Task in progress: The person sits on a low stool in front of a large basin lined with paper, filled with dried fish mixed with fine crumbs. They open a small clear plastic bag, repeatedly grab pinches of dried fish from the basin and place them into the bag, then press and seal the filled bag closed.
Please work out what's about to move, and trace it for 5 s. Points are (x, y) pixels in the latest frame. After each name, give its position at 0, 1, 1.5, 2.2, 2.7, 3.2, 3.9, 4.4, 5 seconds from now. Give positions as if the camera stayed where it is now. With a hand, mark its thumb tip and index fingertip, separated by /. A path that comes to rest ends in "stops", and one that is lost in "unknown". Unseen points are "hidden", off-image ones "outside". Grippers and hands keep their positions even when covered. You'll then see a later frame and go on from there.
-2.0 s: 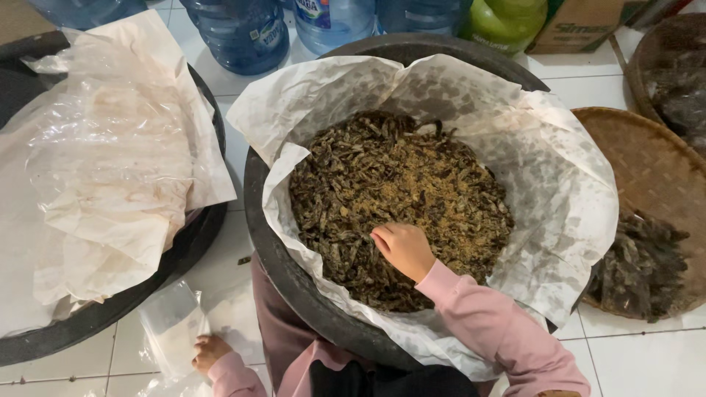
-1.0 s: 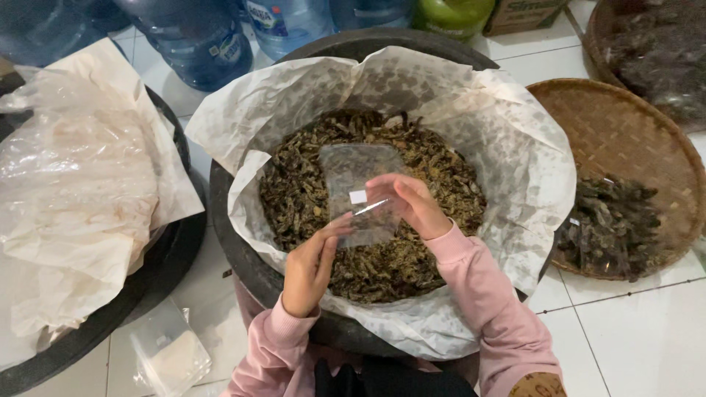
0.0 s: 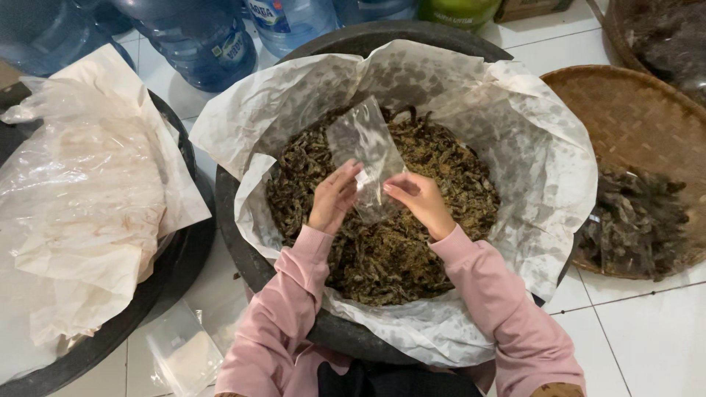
small clear plastic bag: (366, 158) (379, 202) (387, 202) (386, 196) (365, 193) (358, 196) (379, 162) (373, 203) (382, 205)
left hand: (346, 170)/(345, 160) (374, 191)/(373, 192) (372, 187)/(375, 187) (376, 197)/(364, 193) (365, 191)/(358, 186) (372, 210)/(384, 189) (363, 186)/(329, 147) (315, 172)/(340, 159) (371, 192)/(346, 152)
right hand: (388, 190)/(386, 185) (400, 186)/(399, 184) (417, 170)/(413, 164) (403, 182)/(403, 174) (394, 205)/(377, 193) (400, 216)/(381, 206) (381, 187)/(369, 167) (345, 213)/(333, 186) (357, 202)/(348, 161)

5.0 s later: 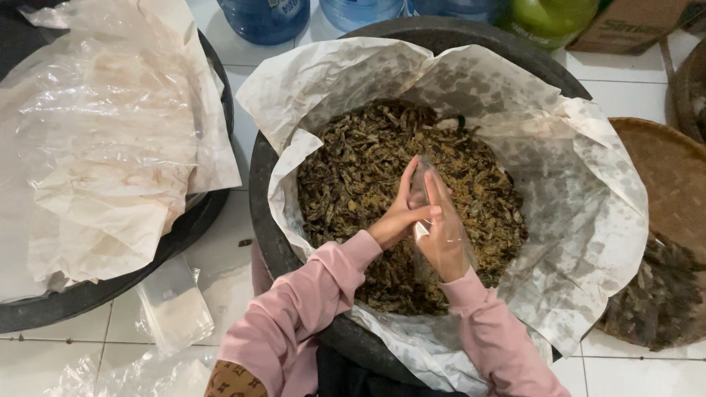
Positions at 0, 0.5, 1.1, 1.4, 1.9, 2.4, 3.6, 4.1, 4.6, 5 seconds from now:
small clear plastic bag: (437, 221) (415, 207) (381, 166) (390, 169) (385, 168) (383, 167) (382, 163) (396, 165) (384, 167) (372, 157)
piece of dried fish: hidden hidden hidden hidden (342, 130) (453, 123) (355, 148) (357, 141) (362, 141) hidden
piece of dried fish: hidden hidden hidden hidden hidden hidden hidden hidden (361, 127) (446, 144)
left hand: (436, 208)/(413, 155) (409, 181)/(387, 150) (360, 131)/(371, 130) (365, 133)/(400, 128) (360, 134)/(392, 132) (356, 134)/(371, 132) (347, 138)/(348, 138) (356, 140)/(358, 134) (348, 140)/(360, 132) (344, 134)/(372, 134)
right hand: (418, 214)/(428, 172) (396, 230)/(389, 207) (483, 181)/(475, 179) (378, 137)/(377, 132) (344, 129)/(341, 120) (478, 138)/(483, 137) (409, 119)/(408, 116) (398, 150)/(393, 142) (358, 124)/(359, 112) (474, 149)/(481, 133)

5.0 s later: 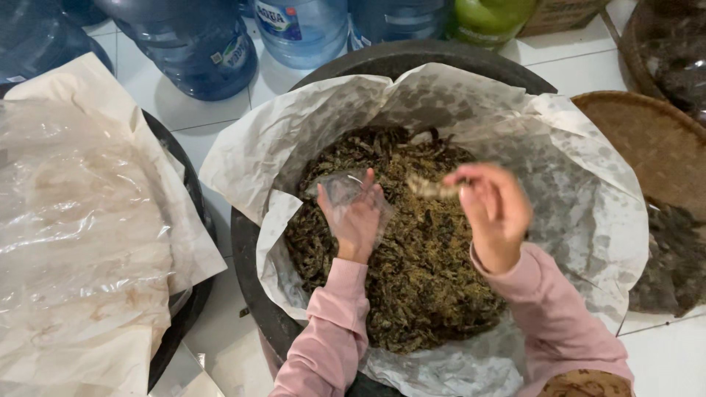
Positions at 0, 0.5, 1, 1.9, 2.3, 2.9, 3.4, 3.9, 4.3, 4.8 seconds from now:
small clear plastic bag: (353, 201) (360, 197) (345, 203) (332, 201) (346, 200) (374, 209) (389, 215) (385, 218) (398, 220) (392, 221)
piece of dried fish: (430, 187) (359, 198) (346, 199) hidden hidden hidden hidden hidden hidden hidden
piece of dried fish: hidden hidden hidden (369, 204) (428, 207) (407, 240) (373, 207) (371, 217) (379, 219) (369, 216)
left hand: (318, 184)/(347, 177) (329, 181)/(361, 174) (314, 189)/(347, 180) (306, 189)/(334, 180) (321, 186)/(360, 178) (332, 186)/(366, 172) (338, 193)/(366, 169) (341, 195)/(369, 175) (351, 199)/(384, 175) (336, 196)/(372, 171)
right hand: (461, 188)/(464, 170) (378, 232)/(373, 216) (382, 205)/(376, 195) (366, 213)/(368, 204) (419, 216)/(426, 207) (413, 253)/(400, 231) (414, 248)/(408, 229) (421, 250)/(415, 231) (406, 252)/(412, 232) (402, 261)/(408, 244)

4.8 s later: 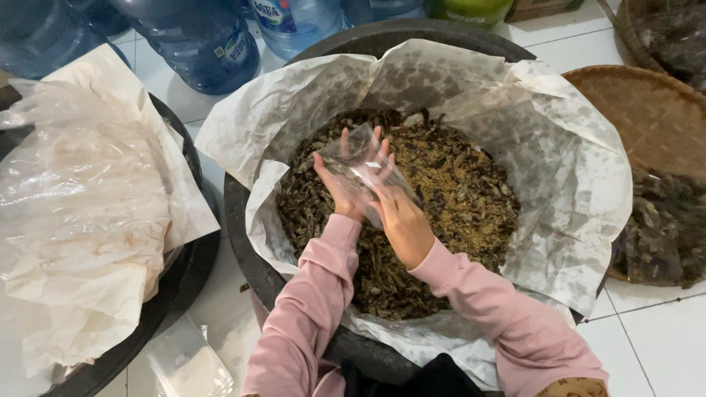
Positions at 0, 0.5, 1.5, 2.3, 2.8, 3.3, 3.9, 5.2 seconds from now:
small clear plastic bag: (364, 171) (370, 170) (354, 174) (358, 173) (356, 174) (351, 167) (336, 156) (338, 154)
piece of dried fish: hidden hidden (416, 115) (416, 115) (415, 113) (370, 182) (334, 159) hidden
left hand: (313, 152)/(347, 128) (325, 153)/(365, 125) (313, 156)/(352, 133) (314, 159)/(351, 135) (312, 157)/(349, 137) (301, 160)/(336, 137) (294, 158)/(325, 132) (300, 155)/(335, 130)
right hand: (373, 206)/(377, 188) (351, 190)/(362, 169) (454, 196)/(407, 193) (425, 120)/(432, 114) (417, 111)/(422, 106) (382, 205)/(379, 189) (350, 176)/(346, 159) (361, 175)/(349, 152)

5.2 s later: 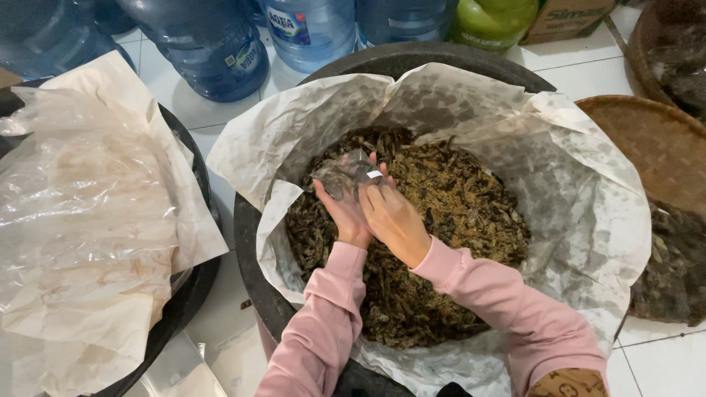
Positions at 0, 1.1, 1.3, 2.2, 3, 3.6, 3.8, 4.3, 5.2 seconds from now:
small clear plastic bag: (353, 182) (382, 203) (382, 204) (380, 199) (359, 194) (361, 189) (358, 196) (351, 190) (365, 188)
long pale piece of dried fish: hidden hidden hidden (340, 160) (444, 189) (415, 214) (373, 220) (357, 211) (353, 199)
left hand: (314, 180)/(351, 156) (333, 191)/(379, 169) (333, 190)/(383, 167) (331, 183)/(381, 159) (306, 191)/(343, 165) (304, 181)/(335, 153) (302, 183)/(334, 155) (301, 184)/(331, 153) (327, 175)/(357, 147)
right hand: (377, 205)/(366, 182) (342, 152)/(339, 148) (330, 170)/(326, 155) (332, 159)/(332, 147) (463, 191)/(468, 181) (411, 219)/(423, 214) (386, 230)/(392, 217) (382, 230)/(375, 207) (364, 223)/(358, 193)

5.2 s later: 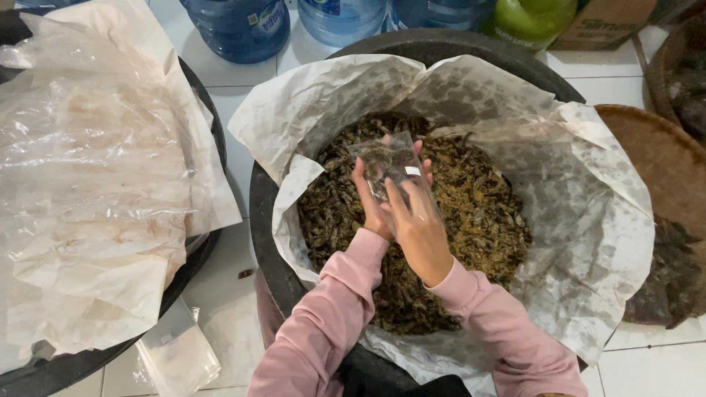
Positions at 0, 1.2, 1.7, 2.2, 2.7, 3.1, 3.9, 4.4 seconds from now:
small clear plastic bag: (393, 176) (392, 173) (387, 172) (385, 170) (383, 160) (383, 163) (381, 162) (396, 216)
left hand: (355, 158)/(388, 133) (357, 158)/(411, 142) (360, 155)/(409, 138) (354, 155)/(392, 132) (361, 157)/(390, 135) (351, 153)/(377, 134) (355, 158)/(382, 140) (337, 199)/(367, 184)
right hand: (389, 212)/(388, 181) (385, 202)/(386, 193) (398, 216)/(386, 187) (408, 242)/(390, 203) (420, 213)/(410, 179) (417, 213)/(396, 182) (417, 211)/(399, 193) (478, 196)/(473, 191)

